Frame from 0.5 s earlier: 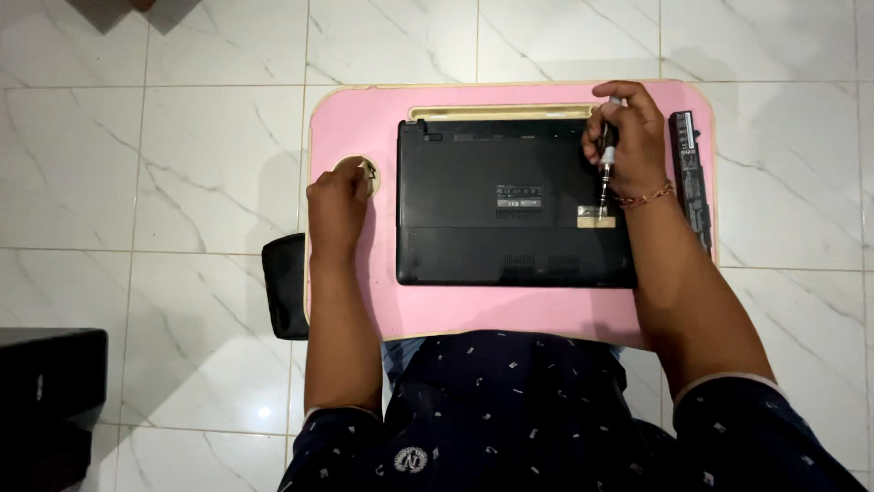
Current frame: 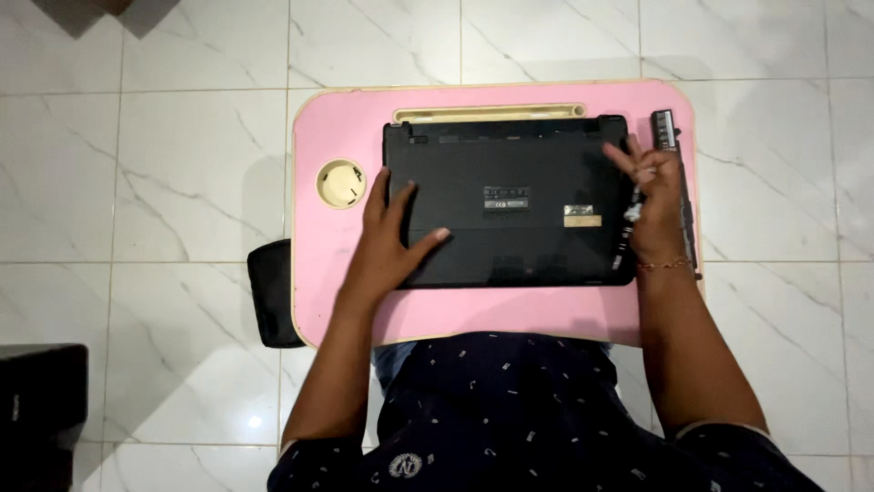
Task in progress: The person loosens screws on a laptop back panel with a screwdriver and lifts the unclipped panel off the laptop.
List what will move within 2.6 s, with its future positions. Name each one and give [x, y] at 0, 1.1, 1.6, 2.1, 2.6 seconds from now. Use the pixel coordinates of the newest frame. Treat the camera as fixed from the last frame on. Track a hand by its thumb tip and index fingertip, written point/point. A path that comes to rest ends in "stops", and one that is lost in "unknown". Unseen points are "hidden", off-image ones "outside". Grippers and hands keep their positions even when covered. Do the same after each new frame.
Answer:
black laptop: [508, 202] [498, 169] stops
screwdriver with black and clear handle: [634, 215] [532, 135] [557, 232] hidden hidden
left hand: [446, 237]/[412, 187] [413, 160]/[405, 134] [472, 266]/[450, 204] [485, 259]/[477, 203] [484, 262]/[477, 209]
right hand: [643, 175]/[644, 172] [513, 142]/[530, 105] [525, 246]/[543, 219] [526, 258]/[545, 203] [536, 260]/[544, 211]

